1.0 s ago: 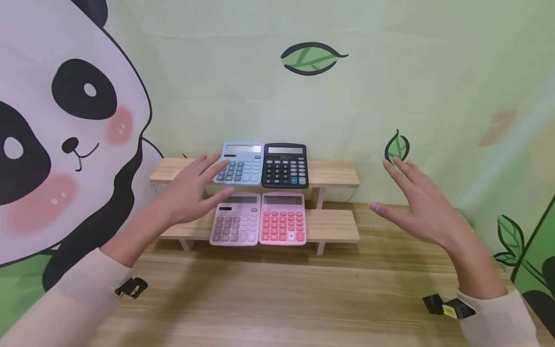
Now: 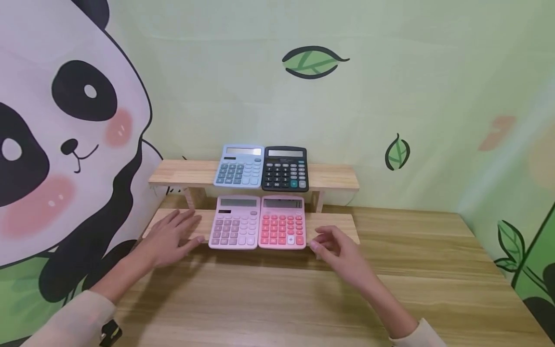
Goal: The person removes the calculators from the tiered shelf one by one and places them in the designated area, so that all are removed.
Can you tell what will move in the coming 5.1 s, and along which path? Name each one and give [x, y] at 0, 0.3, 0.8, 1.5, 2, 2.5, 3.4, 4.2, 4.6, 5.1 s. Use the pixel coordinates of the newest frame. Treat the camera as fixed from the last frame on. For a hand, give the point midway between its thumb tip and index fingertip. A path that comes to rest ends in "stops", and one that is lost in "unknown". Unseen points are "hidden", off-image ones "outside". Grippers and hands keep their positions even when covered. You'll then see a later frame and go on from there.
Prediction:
pink calculator with coral keys: [283, 223] [283, 223] [283, 223] [286, 229] [289, 233] [289, 234] [289, 235] [290, 237] [310, 233] [366, 210]
right hand: [306, 232] [303, 240] [297, 237] [298, 245] [300, 249] [298, 239] [297, 238] [297, 240] [317, 237] [366, 217]

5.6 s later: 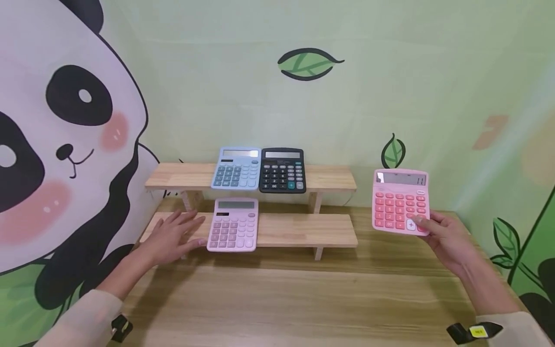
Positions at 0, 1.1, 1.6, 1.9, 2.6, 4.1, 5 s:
pink calculator with coral keys: [401, 201] [388, 228] [386, 230] [384, 230] stops
right hand: [398, 210] [386, 231] [384, 232] [383, 231] [384, 232] [376, 211] [300, 192]

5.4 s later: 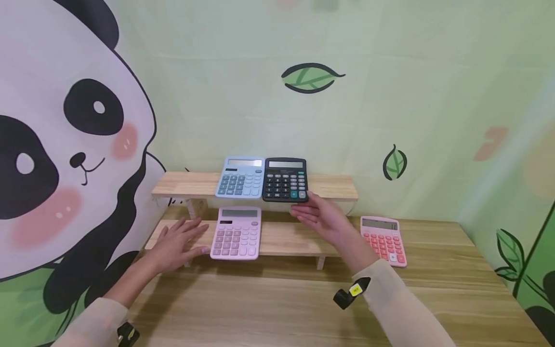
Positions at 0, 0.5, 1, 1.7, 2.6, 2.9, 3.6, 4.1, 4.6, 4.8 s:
black calculator: [285, 179] [286, 180] [293, 188] [293, 188] [291, 187] [292, 189] [294, 190] [299, 190] [325, 194] [344, 194]
right hand: [299, 193] [298, 195] [306, 202] [299, 190] [290, 193] [291, 194] [293, 194] [298, 197] [322, 201] [339, 203]

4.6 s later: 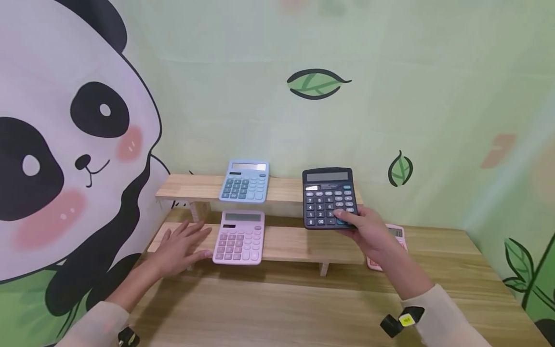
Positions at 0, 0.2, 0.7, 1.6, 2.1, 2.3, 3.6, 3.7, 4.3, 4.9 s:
black calculator: [330, 199] [349, 200] [398, 208] [443, 246] [440, 253] stops
right hand: [327, 206] [344, 209] [390, 216] [432, 251] [428, 255] [427, 257] [444, 259] [444, 259] [441, 258] [408, 223]

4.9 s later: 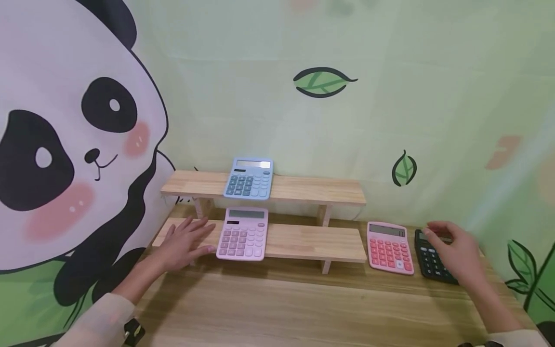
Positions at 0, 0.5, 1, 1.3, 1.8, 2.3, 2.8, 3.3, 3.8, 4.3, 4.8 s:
light blue calculator: [249, 178] [249, 178] [249, 178] [249, 178] [249, 178] [249, 178] [249, 178] [251, 179] [264, 187] stops
right hand: [411, 223] [334, 206] [284, 199] [272, 199] [262, 196] [263, 197] [261, 196] [264, 197] [277, 206] [278, 206] [271, 196]

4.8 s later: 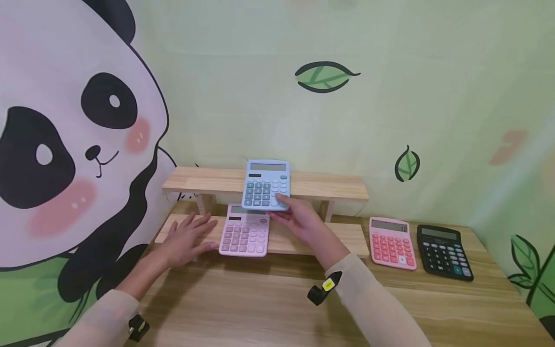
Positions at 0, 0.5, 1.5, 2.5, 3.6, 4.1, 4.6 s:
light blue calculator: [266, 185] [266, 185] [317, 193] [405, 248] [402, 280] [405, 283] [405, 283]
right hand: [273, 193] [272, 191] [318, 199] [398, 251] [398, 279] [406, 285] unknown

